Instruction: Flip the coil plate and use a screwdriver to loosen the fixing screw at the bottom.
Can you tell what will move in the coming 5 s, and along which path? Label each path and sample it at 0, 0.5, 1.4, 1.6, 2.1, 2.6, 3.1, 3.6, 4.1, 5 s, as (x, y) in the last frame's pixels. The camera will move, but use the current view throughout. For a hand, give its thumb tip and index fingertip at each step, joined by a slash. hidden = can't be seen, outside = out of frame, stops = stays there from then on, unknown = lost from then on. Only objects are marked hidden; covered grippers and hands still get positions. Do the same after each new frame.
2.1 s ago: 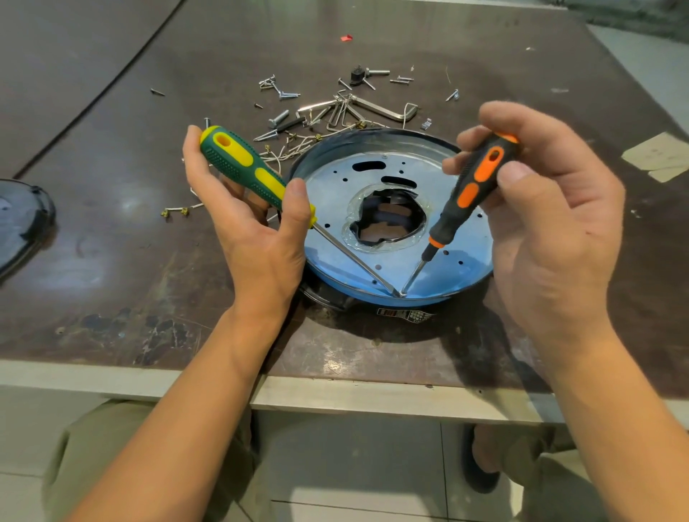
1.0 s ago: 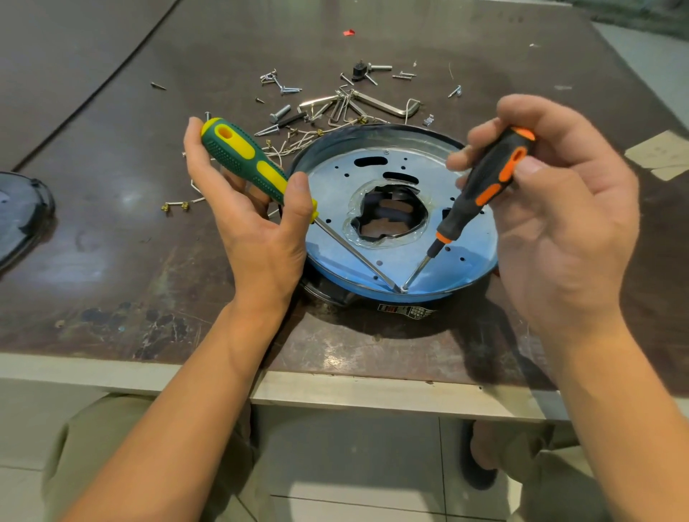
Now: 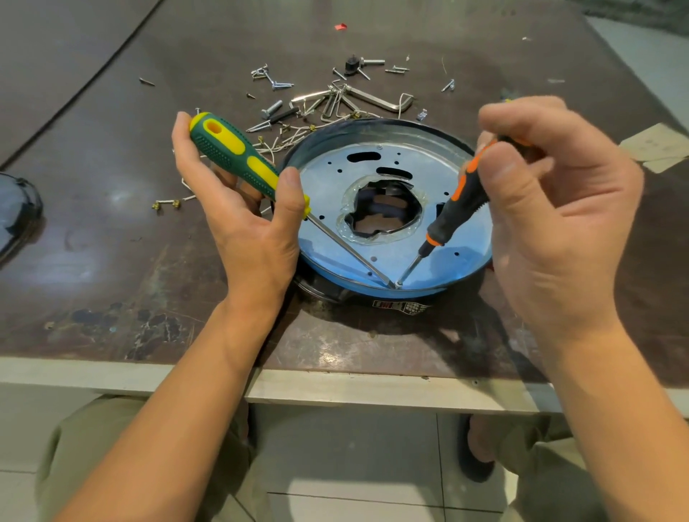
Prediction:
black and orange screwdriver: (461, 205) (459, 204) (460, 198) (458, 200) (452, 199) (451, 194) (496, 153) (438, 241) (420, 249) (579, 222)
long silver screw: (398, 285) (398, 286) (399, 286) (398, 285) (397, 286) (397, 285) (398, 287) (399, 286) (389, 285) (522, 243)
left hand: (295, 163)/(199, 121) (291, 165)/(201, 122) (292, 161)/(196, 121) (289, 163)/(197, 125) (294, 163)/(203, 123) (289, 164)/(198, 126) (292, 167)/(201, 126) (288, 170)/(198, 122) (284, 177)/(195, 136) (278, 175)/(204, 139)
right hand: (475, 142)/(475, 107) (463, 149)/(473, 98) (490, 143)/(489, 102) (470, 144)/(482, 103) (466, 156)/(479, 111) (468, 152)/(469, 107) (511, 137)/(516, 65) (405, 278)/(401, 278) (395, 274)/(394, 278) (530, 227)/(529, 231)

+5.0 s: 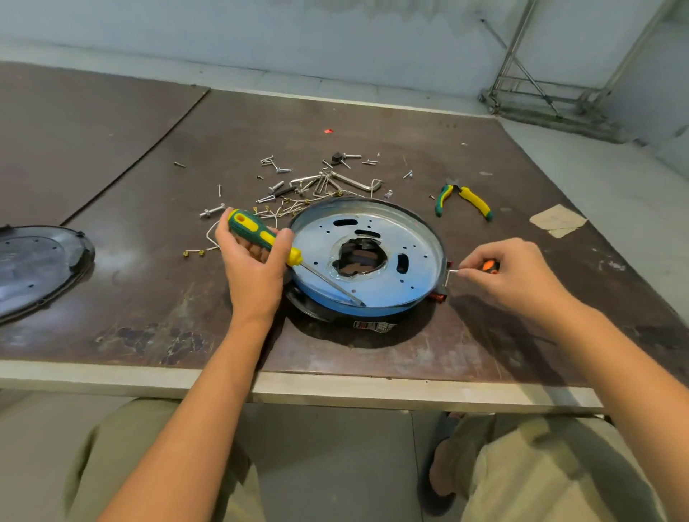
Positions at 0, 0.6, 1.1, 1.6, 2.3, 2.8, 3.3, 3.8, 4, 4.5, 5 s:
green and yellow screwdriver: (273, 243) (269, 249) (261, 243) (261, 234) (276, 212) (288, 200) (289, 200) (285, 203) (283, 203) (284, 207) (286, 208)
black and orange screwdriver: (488, 266) (446, 266) (444, 250) (441, 228) (368, 240) (374, 248) (375, 248) (374, 248) (369, 244) (350, 234) (343, 237)
left hand: (286, 232)/(237, 208) (253, 221)/(223, 205) (236, 218)/(226, 214) (233, 206)/(216, 193) (255, 178)/(239, 164) (282, 164)/(270, 156) (284, 162)/(266, 142) (276, 165)/(261, 147) (274, 166)/(263, 152) (276, 167)/(254, 153) (280, 171)/(251, 152)
right hand: (459, 270)/(458, 273) (421, 274)/(429, 267) (430, 244)/(420, 227) (403, 166)/(391, 168) (373, 207)/(362, 193) (381, 220)/(382, 199) (380, 232)/(382, 211) (379, 234)/(379, 211) (369, 231)/(384, 208) (326, 232)/(351, 199) (329, 226)/(336, 195)

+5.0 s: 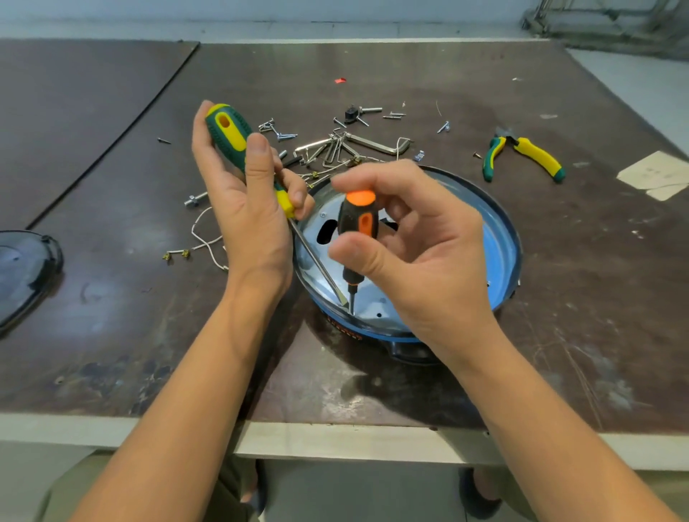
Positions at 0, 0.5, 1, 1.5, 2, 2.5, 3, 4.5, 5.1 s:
green and yellow screwdriver: (277, 193) (279, 190) (280, 190) (283, 191) (283, 190) (283, 190) (284, 191) (281, 209) (285, 210)
black and orange screwdriver: (356, 242) (366, 238) (369, 231) (369, 236) (370, 235) (362, 233) (364, 234) (370, 232) (364, 234)
left hand: (259, 138)/(218, 113) (269, 138)/(231, 108) (273, 140)/(236, 112) (272, 140)/(236, 111) (275, 140)/(240, 112) (276, 139)/(240, 109) (276, 138)/(242, 108) (275, 165)/(266, 159) (279, 170)/(274, 164)
right hand: (332, 226)/(340, 174) (354, 202)/(365, 154) (388, 192)/(376, 153) (367, 190)/(372, 160) (361, 197)/(374, 150) (366, 202)/(362, 147) (377, 202)/(362, 156) (368, 199)/(372, 154) (375, 207)/(360, 162)

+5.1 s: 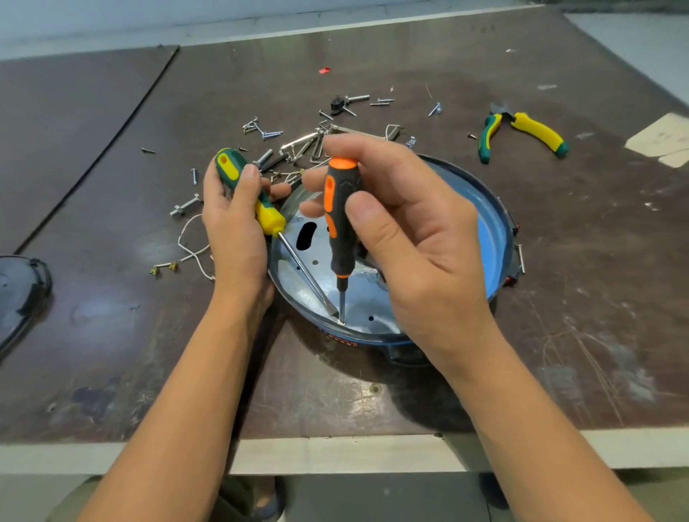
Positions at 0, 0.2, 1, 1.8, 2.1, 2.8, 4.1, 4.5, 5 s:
right hand: (351, 205)/(330, 157) (313, 224)/(328, 161) (316, 210)/(324, 167) (335, 190)/(325, 159) (351, 192)/(343, 147) (362, 186)/(350, 139) (352, 189)/(352, 138) (372, 188)/(353, 140) (366, 178)/(354, 144)

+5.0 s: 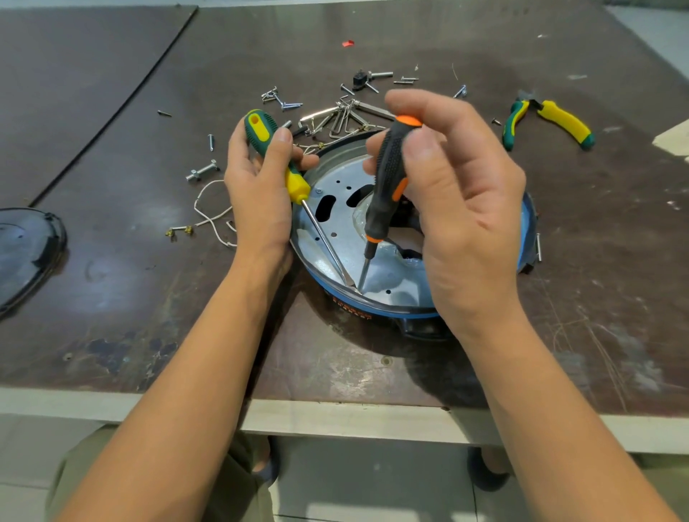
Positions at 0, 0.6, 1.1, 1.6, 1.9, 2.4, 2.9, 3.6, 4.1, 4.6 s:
left hand: (287, 136)/(278, 124) (290, 136)/(282, 124) (288, 137)/(279, 128) (288, 136)/(279, 128) (288, 137)/(276, 125) (290, 136)/(281, 129) (294, 137)/(290, 134) stops
right hand: (403, 145)/(394, 108) (382, 155)/(398, 119) (421, 151)/(405, 101) (402, 142)/(392, 101) (416, 148)/(395, 102) (384, 150)/(388, 105) (353, 169)/(378, 120) (381, 160)/(387, 104) (361, 171)/(387, 113) (380, 162)/(386, 102)

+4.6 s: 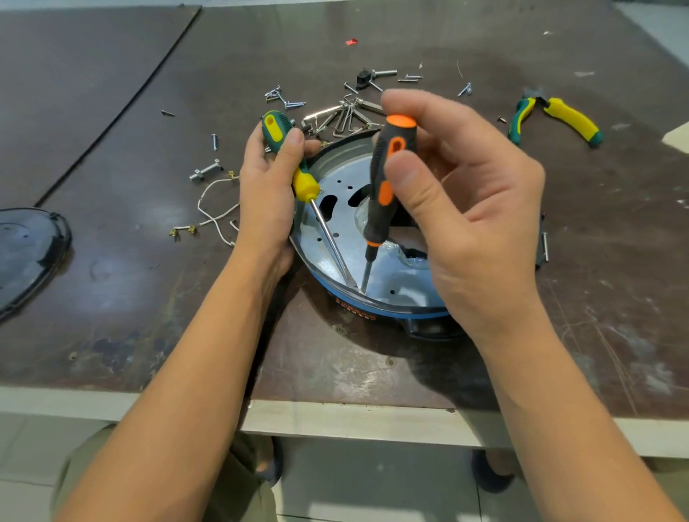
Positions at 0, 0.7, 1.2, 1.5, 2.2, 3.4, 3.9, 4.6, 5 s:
black and orange screwdriver: (381, 205) (384, 206) (392, 204) (396, 203) (393, 203) (400, 203) (391, 203) (389, 194) (385, 195)
left hand: (302, 140)/(298, 135) (303, 141)/(296, 136) (304, 142)/(295, 141) (291, 136)/(281, 134) (294, 126)/(275, 114) (297, 128)/(290, 119) (304, 135)/(302, 130) (310, 146)/(311, 144) (311, 148)/(311, 148)
right hand: (384, 160)/(391, 99) (379, 154)/(390, 107) (393, 146)/(402, 115) (397, 151)/(408, 111) (398, 152)/(409, 93) (428, 138)/(421, 101) (389, 151)/(400, 108) (415, 142)/(404, 96) (405, 154)/(397, 103)

